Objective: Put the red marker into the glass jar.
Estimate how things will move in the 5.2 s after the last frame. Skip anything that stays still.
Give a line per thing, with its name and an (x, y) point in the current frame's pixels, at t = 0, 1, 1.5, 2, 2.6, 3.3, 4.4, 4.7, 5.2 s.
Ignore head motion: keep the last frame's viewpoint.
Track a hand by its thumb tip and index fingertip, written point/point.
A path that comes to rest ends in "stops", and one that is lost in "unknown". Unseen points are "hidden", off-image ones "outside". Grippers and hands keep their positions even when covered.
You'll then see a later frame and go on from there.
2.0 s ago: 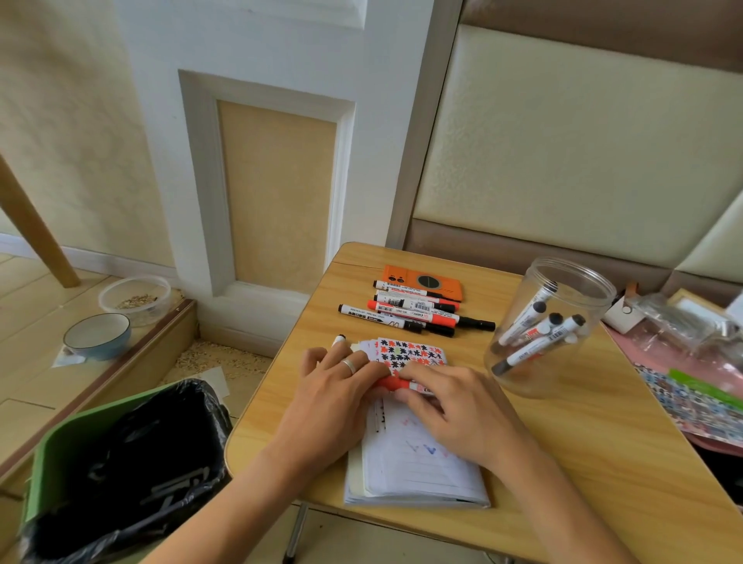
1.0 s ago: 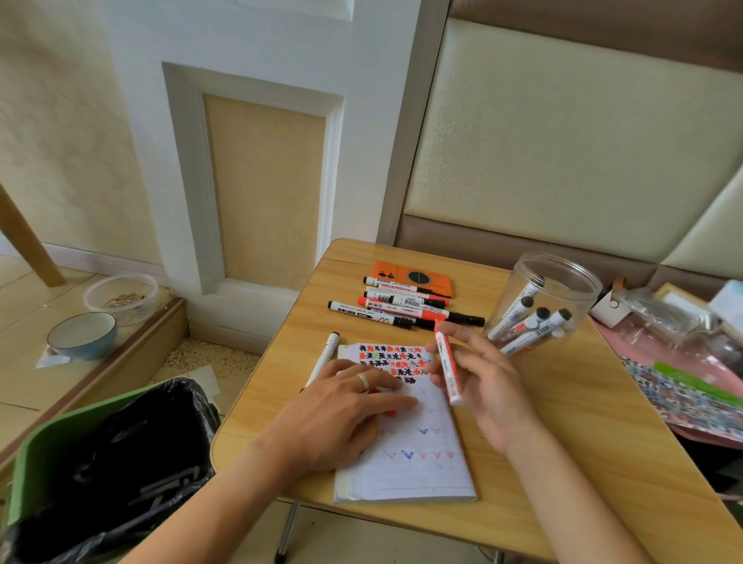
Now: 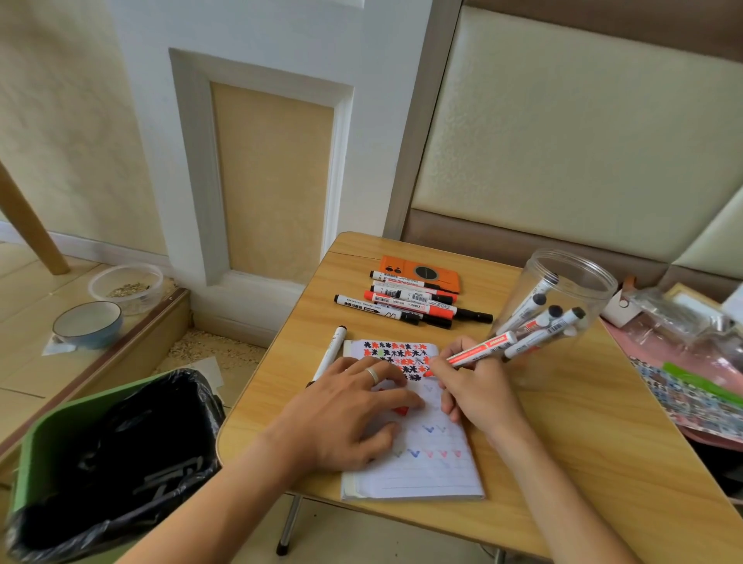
red marker with white barrel: (476, 352) (474, 352) (473, 351) (473, 350) (470, 355) (422, 365) (401, 377) (400, 376) (447, 324)
red marker cap: (401, 410) (400, 411) (400, 410) (399, 410) (386, 374) (388, 374) (363, 378) (362, 378) (407, 351)
left hand: (395, 425)/(421, 397) (396, 424)/(420, 395) (396, 424)/(420, 395) (397, 423)/(422, 393) (388, 374)/(392, 354) (390, 375)/(390, 364) (388, 380)/(384, 373) (387, 381)/(380, 375) (399, 393)/(392, 362)
right hand: (433, 360)/(442, 365) (435, 364)/(443, 369) (433, 361)/(443, 367) (433, 359)/(442, 365) (421, 355)/(429, 365) (445, 328)/(427, 348) (405, 353)/(418, 384) (404, 354)/(416, 379) (473, 297)/(470, 313)

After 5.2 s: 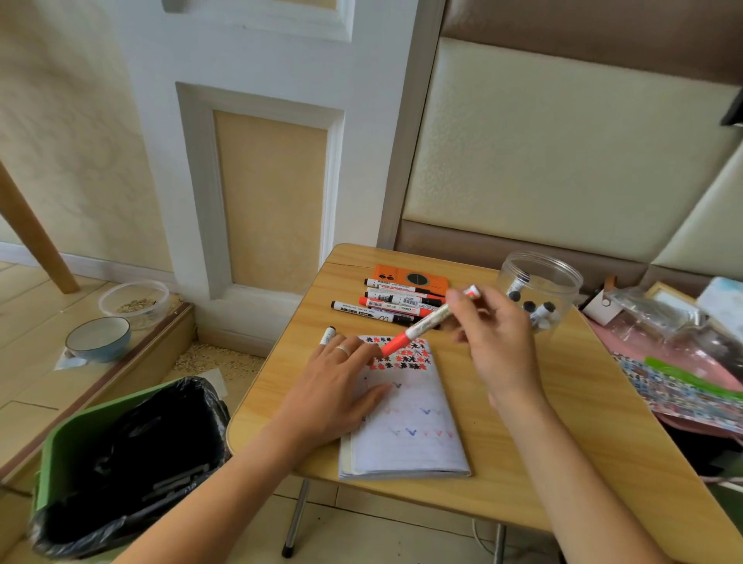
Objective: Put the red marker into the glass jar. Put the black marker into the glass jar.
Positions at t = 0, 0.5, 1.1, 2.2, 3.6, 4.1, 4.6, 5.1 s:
red marker with white barrel: (431, 320) (578, 229) (502, 307) (495, 307) stops
black marker with white barrel: (371, 313) (371, 313) (371, 313) (377, 287) (411, 371) (403, 366) (422, 347) (428, 339)
red marker cap: (395, 344) (551, 262) hidden hidden hidden hidden hidden hidden
black marker cap: (402, 320) (402, 320) (402, 320) hidden (375, 363) (374, 364) (363, 377) (366, 383)
left hand: (390, 384)/(384, 358) (389, 389)/(388, 378) (386, 386)/(388, 378) (379, 377)/(380, 359) (376, 359)/(367, 376) (373, 360)/(364, 376) (371, 382)/(366, 373) (380, 385)/(378, 356)
right hand: (451, 294)/(449, 308) (591, 196)/(600, 180) (521, 249)/(521, 266) (388, 313)/(392, 311) (384, 374)/(383, 368) (374, 377)/(389, 377) (429, 351)/(424, 344) (412, 346)/(412, 330)

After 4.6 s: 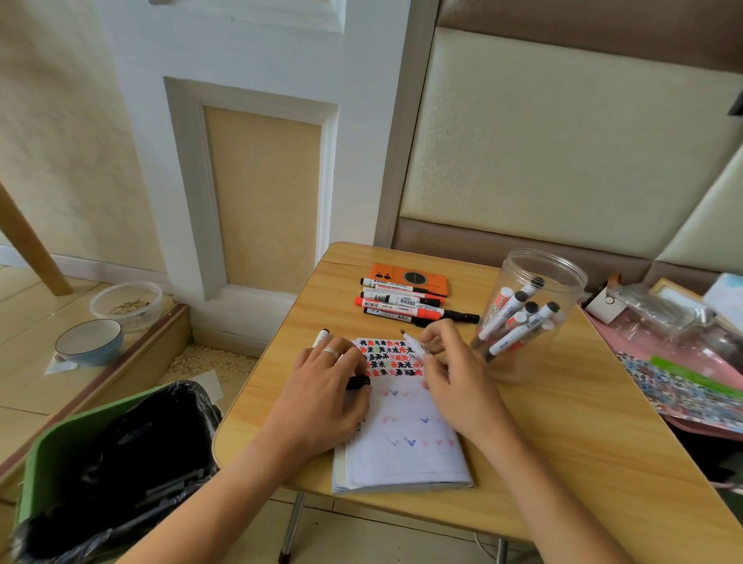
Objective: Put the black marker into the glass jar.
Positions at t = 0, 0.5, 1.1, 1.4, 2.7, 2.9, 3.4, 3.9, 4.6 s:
black marker with white barrel: (419, 350) (424, 342) (423, 357) (420, 360) (412, 363) (414, 364) (415, 363) (415, 362) (427, 355)
black marker cap: (359, 381) (360, 386) (358, 395) (360, 399) (359, 403) (358, 403) (359, 402) (358, 402) (357, 378)
left hand: (365, 388)/(361, 378) (374, 390)/(373, 360) (373, 392)/(358, 381) (380, 398)/(363, 367) (383, 398)/(369, 360) (383, 398)/(369, 359) (383, 397)/(369, 359) (373, 397)/(357, 368) (356, 382)/(355, 372)
right hand: (426, 354)/(420, 347) (408, 349)/(408, 333) (386, 358)/(391, 369) (384, 363)/(388, 373) (376, 365)/(381, 375) (379, 372)/(383, 380) (379, 370)/(383, 379) (379, 367)/(385, 377) (395, 354)/(400, 366)

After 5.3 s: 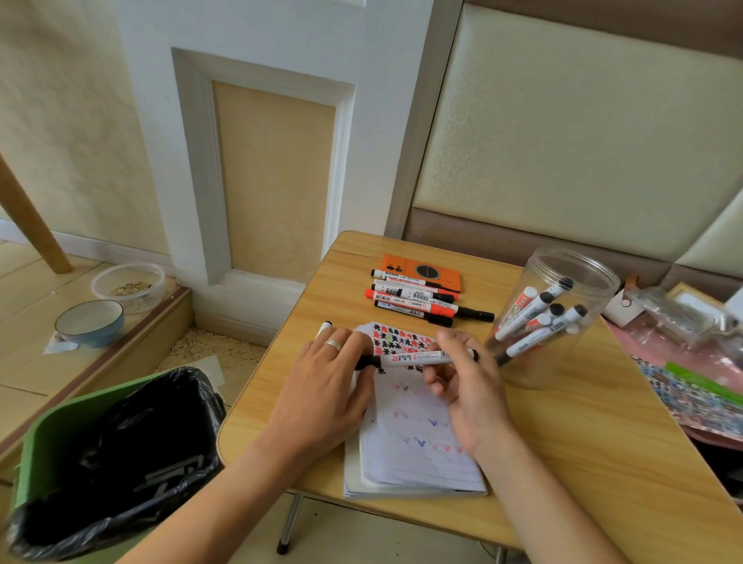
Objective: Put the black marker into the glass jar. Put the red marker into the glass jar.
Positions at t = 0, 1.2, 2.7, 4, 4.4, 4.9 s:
black marker with white barrel: (418, 359) (410, 361) (536, 314) (529, 316) stops
red marker with white barrel: (416, 303) (416, 303) (416, 303) (411, 306) (407, 309) (420, 347)
red marker cap: (442, 310) (442, 310) (442, 310) hidden hidden (377, 359)
left hand: (370, 364)/(368, 360) (386, 373)/(379, 361) (382, 389)/(379, 363) (383, 387)/(387, 354) (380, 391)/(391, 372) (376, 361)/(367, 366)
right hand: (436, 332)/(435, 340) (425, 346)/(428, 345) (568, 249)/(558, 264) (415, 324)/(417, 317) (415, 319)/(417, 309) (409, 347)/(408, 344)

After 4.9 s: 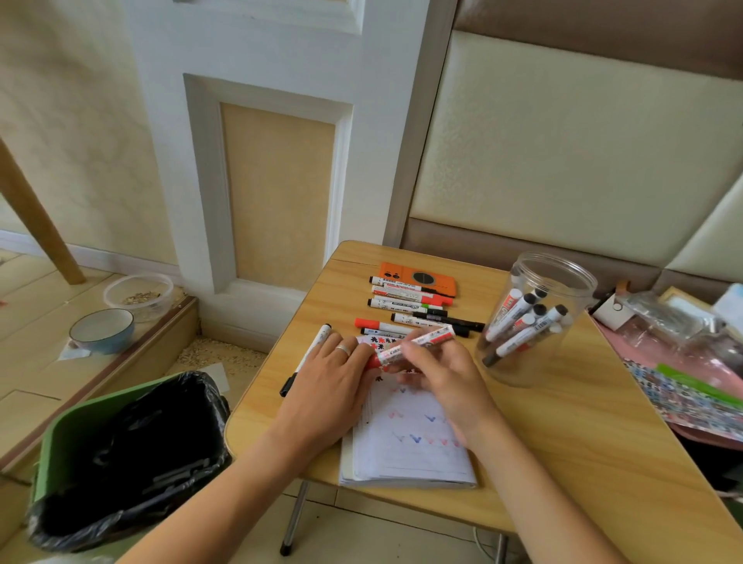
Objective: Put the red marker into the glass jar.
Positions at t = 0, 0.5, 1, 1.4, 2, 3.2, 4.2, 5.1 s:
red marker with white barrel: (412, 345) (402, 360) (398, 374) (400, 375) (437, 356) (428, 362) stops
left hand: (371, 359)/(364, 364) (372, 358)/(362, 373) (374, 358)/(361, 376) (374, 361)/(362, 377) (371, 376)/(380, 352) (383, 394)/(387, 351) stops
right hand: (402, 346)/(401, 343) (398, 365)/(395, 354) (380, 378)/(381, 370) (380, 378)/(388, 371) (445, 346)/(428, 324) (389, 369)/(399, 375) stops

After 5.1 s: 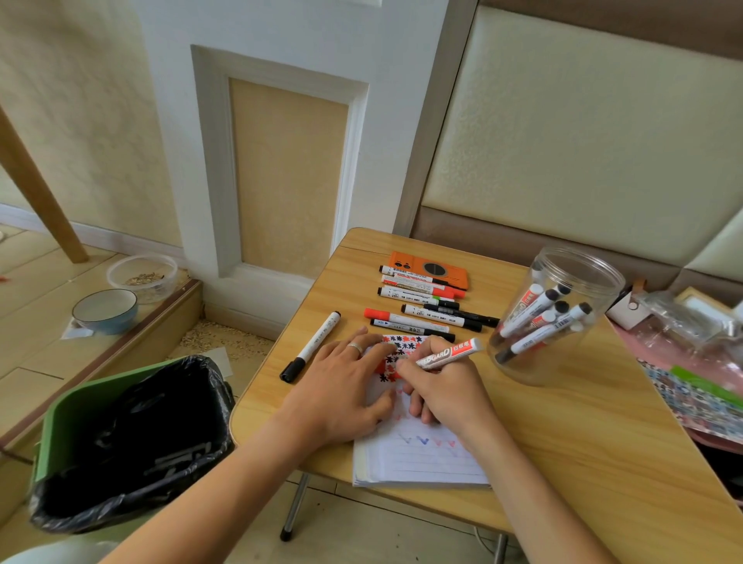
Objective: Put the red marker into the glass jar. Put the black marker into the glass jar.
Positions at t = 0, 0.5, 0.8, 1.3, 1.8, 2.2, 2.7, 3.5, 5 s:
red marker with white barrel: (443, 356) (457, 352) (444, 354) (416, 347) (410, 355) (399, 355) (415, 339) (584, 243) (546, 287)
red marker cap: hidden (380, 364) (384, 358) (383, 353) (370, 360) (361, 356) (375, 347) hidden hidden
left hand: (394, 389)/(397, 340) (378, 369)/(379, 361) (383, 361)/(388, 352) (388, 357)/(387, 350) (392, 368)/(401, 340) (385, 358)/(385, 352) (392, 360)/(390, 319) (391, 369)/(395, 336) (391, 377)/(401, 351)
right hand: (402, 360)/(410, 367) (409, 345)/(418, 357) (398, 350)/(408, 357) (450, 314)/(420, 332) (400, 355)/(410, 351) (393, 355)/(403, 355) (429, 330)/(436, 322) (601, 228)/(607, 207) (414, 324)/(415, 324)

